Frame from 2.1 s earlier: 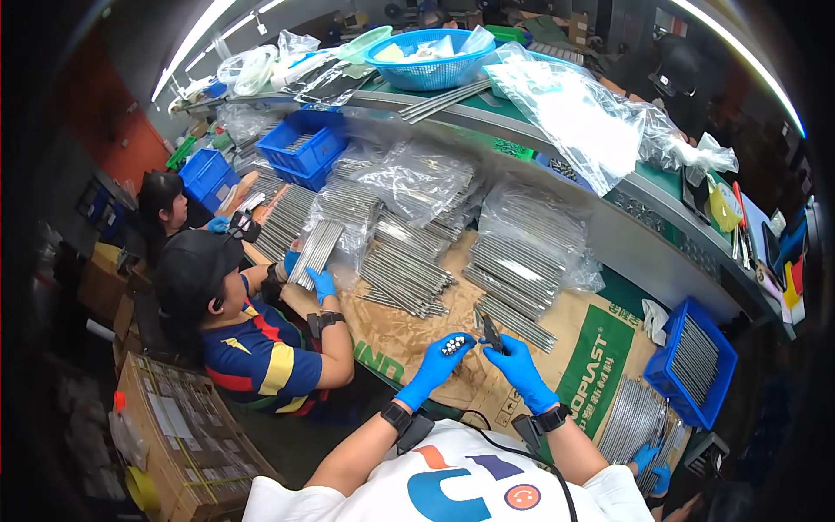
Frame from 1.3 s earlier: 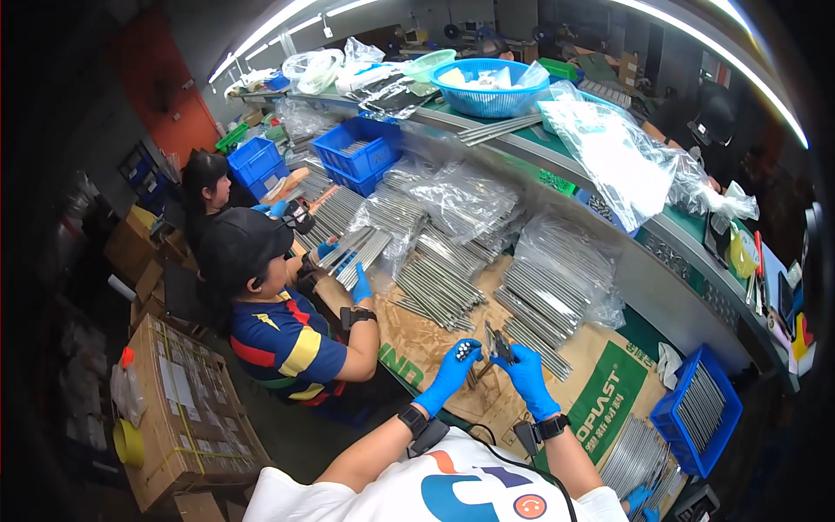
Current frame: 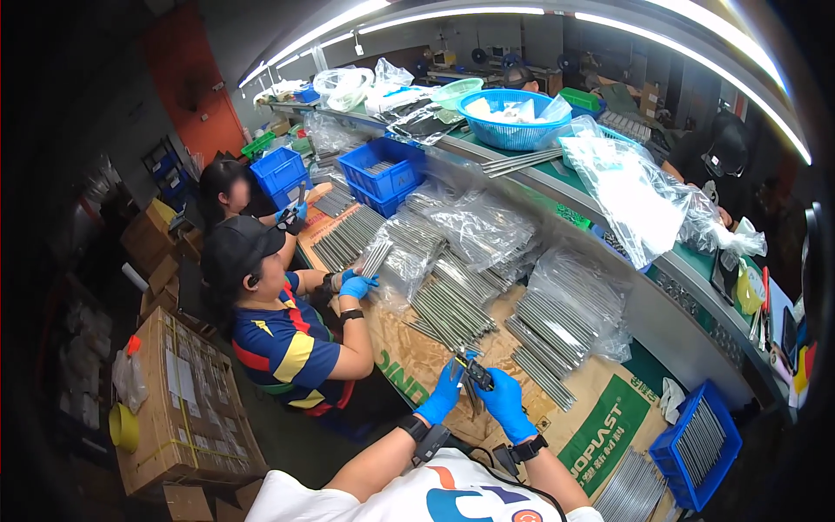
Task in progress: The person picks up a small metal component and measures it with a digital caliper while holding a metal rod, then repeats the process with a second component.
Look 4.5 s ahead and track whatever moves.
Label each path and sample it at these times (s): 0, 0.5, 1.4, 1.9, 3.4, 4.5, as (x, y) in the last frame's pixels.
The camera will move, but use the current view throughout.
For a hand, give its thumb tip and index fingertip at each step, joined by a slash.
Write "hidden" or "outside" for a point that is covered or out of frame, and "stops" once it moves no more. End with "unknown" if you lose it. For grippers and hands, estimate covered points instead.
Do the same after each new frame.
digital caliper: (479, 375) (544, 366) (525, 390) (545, 388) (518, 375) (528, 376)
bundle of metal rods: (463, 372) (475, 385) (475, 380) (477, 373) (477, 381) (463, 396)
left hand: (464, 366)/(470, 356) (484, 380)/(489, 378) (441, 355)/(450, 355) (456, 342)/(462, 339) (488, 383)/(490, 373) (476, 398)/(482, 381)
right hand: (476, 382)/(481, 372) (533, 377)/(538, 380) (507, 386)/(506, 381) (537, 388)/(534, 386) (516, 391)/(529, 389) (527, 396)/(544, 396)

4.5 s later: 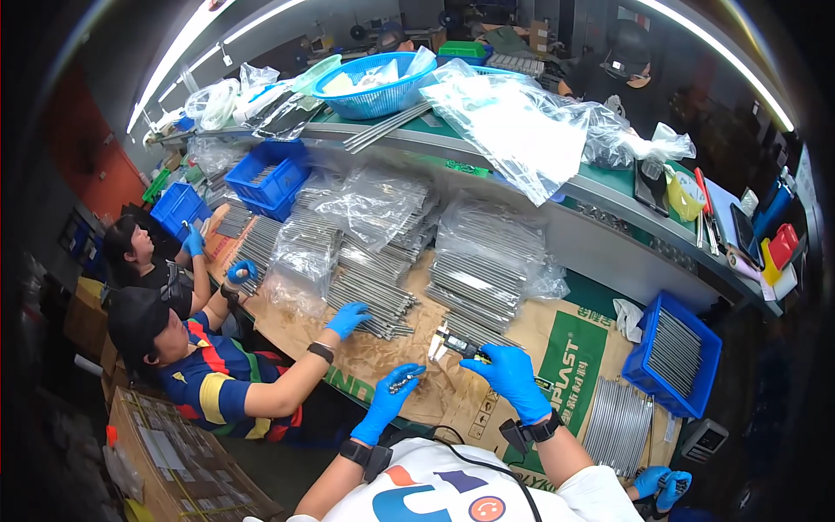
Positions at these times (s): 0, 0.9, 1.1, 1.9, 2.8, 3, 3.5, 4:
digital caliper: (459, 345) (442, 350) (447, 353) (441, 335) (434, 354) (443, 350) (430, 343) (434, 356)
left hand: (416, 380)/(416, 362) (421, 368)/(416, 350) (424, 372)/(420, 353) (413, 367)/(405, 346) (419, 366)/(410, 349) stops
right hand: (464, 366)/(483, 359) (446, 368)/(467, 364) (449, 370)/(471, 367) (442, 355)/(464, 351) (437, 373)/(458, 368) (445, 369)/(467, 366) (432, 359)/(453, 355) (434, 373)/(457, 369)

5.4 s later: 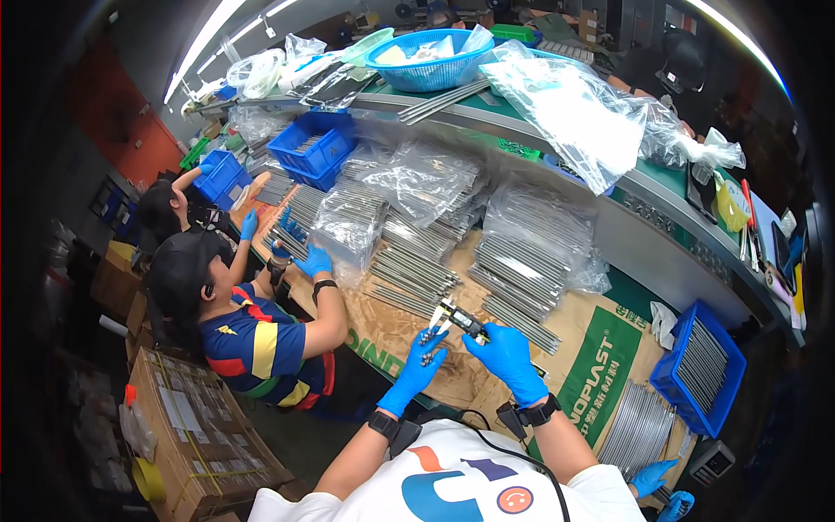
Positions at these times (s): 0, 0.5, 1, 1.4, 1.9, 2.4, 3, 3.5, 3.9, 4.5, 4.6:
digital caliper: (465, 321) (464, 340) (471, 342) (486, 328) (476, 323) (469, 343) (470, 344) (487, 337) (468, 321) (470, 346) (471, 349)
right hand: (463, 342)/(483, 340) (463, 360)/(485, 356) (472, 363)/(493, 359) (486, 349)/(506, 346) (472, 342)/(491, 339) (469, 364)/(487, 360) (470, 363)/(490, 361) (486, 359)/(507, 355) (464, 341)/(485, 338) (471, 367)/(492, 365) (471, 369)/(493, 367)

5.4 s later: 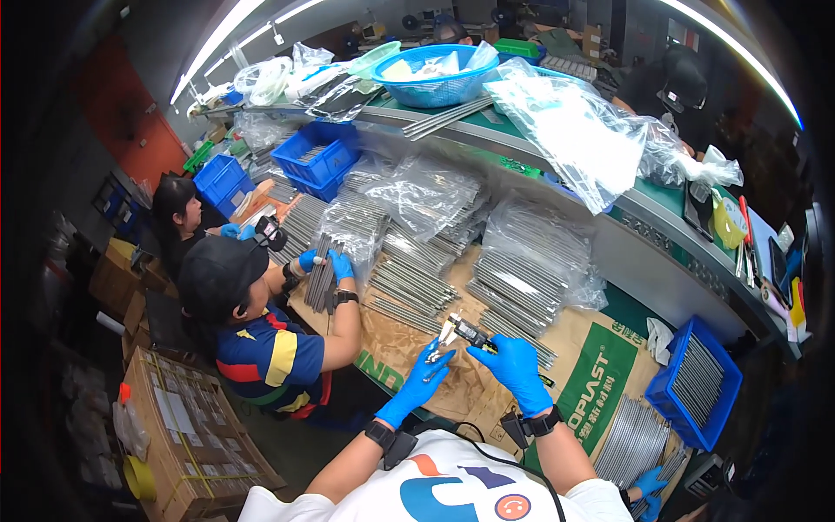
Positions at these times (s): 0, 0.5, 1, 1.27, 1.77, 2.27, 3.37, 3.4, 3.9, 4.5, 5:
digital caliper: (470, 333) (464, 361) (466, 366) (479, 353) (503, 324) (546, 343) (528, 397) (529, 397) (550, 404) (496, 367) (467, 355)
bundle of metal rods: (432, 365) (439, 350) (440, 354) (421, 360) (469, 347) (416, 308) hidden hidden hidden hidden hidden
bundle of metal rods: (518, 337) (518, 337) (518, 337) (518, 337) (518, 337) (518, 337) (509, 342) (508, 341) (495, 350) (439, 363) (428, 363)
left hand: (444, 371)/(449, 352) (452, 363)/(446, 337) (460, 374)/(455, 341) (447, 377)/(445, 348) (473, 353)/(472, 335) (472, 334)/(476, 328) (522, 369)/(535, 356) (531, 369)/(542, 357) (526, 373)/(531, 367) (446, 366)/(447, 357) (436, 367)/(438, 355)
right hand: (469, 353)/(491, 351) (465, 380)/(482, 375) (469, 385)/(489, 381) (480, 373)/(501, 369) (502, 340)/(512, 346) (544, 357)/(548, 370) (521, 407)/(530, 404) (522, 409)/(531, 405) (534, 416)/(545, 409) (492, 387)/(502, 383) (467, 374)/(483, 359)

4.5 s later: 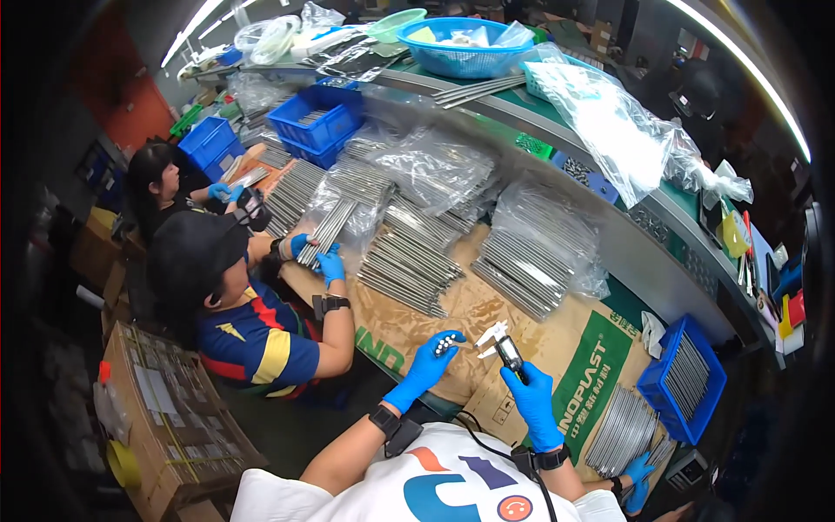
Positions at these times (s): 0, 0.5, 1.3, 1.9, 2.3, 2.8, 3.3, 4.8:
digital caliper: (508, 351) (480, 338) (481, 344) (458, 333) (471, 347) (480, 345) (466, 327) (473, 328)
bundle of metal rods: (445, 345) (433, 345) (428, 359) (428, 364) (427, 362) (417, 368) (424, 353) (419, 365)
left hand: (455, 348)/(456, 338) (445, 348)/(446, 336) (445, 361)/(447, 347) (440, 366)/(437, 344) (444, 364)/(439, 341) (438, 370)/(436, 344) (442, 358)/(434, 333) (436, 371)/(425, 331)
right hand: (503, 371)/(512, 368) (480, 358)/(495, 343) (483, 364)/(500, 362) (460, 354)/(477, 347) (473, 366)/(490, 365) (481, 365)/(499, 364) (462, 350)/(481, 346) (475, 350)/(495, 346)

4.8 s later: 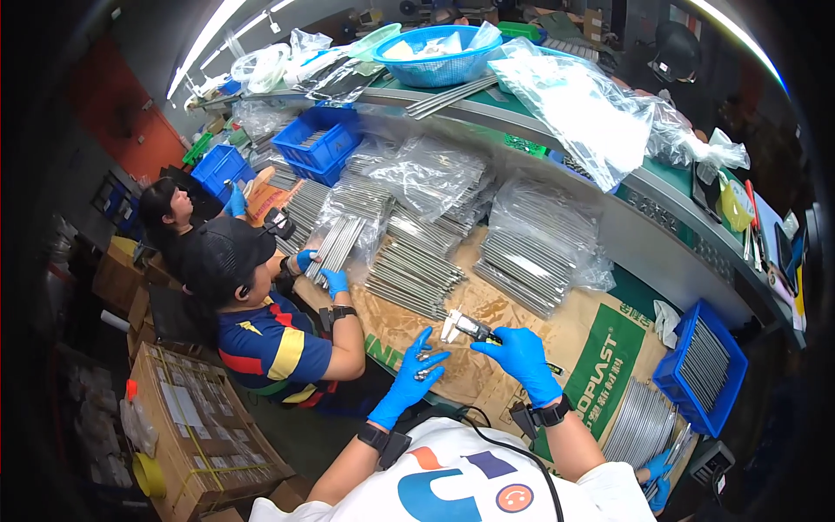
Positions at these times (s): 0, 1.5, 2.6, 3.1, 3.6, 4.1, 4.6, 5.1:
digital caliper: (471, 328) (480, 331) (461, 349) (477, 341) (469, 330) (460, 351) (461, 354) (465, 328)
bundle of metal rods: (423, 367) (417, 368) (429, 357) (414, 370) (424, 347) (427, 352) (428, 356) (418, 359)
left hand: (439, 372)/(427, 333) (440, 368)/(442, 346) (447, 358)/(438, 334) (437, 372)/(441, 354) (438, 353)/(434, 327) (446, 356)/(438, 330) (449, 362)/(441, 335) (435, 367)/(437, 349)
right hand: (473, 349)/(494, 344) (481, 353)/(503, 349) (463, 369)/(484, 367) (479, 362)/(501, 359) (465, 352)/(483, 347) (460, 370)/(482, 369) (463, 372)/(484, 369) (466, 348)/(490, 345)

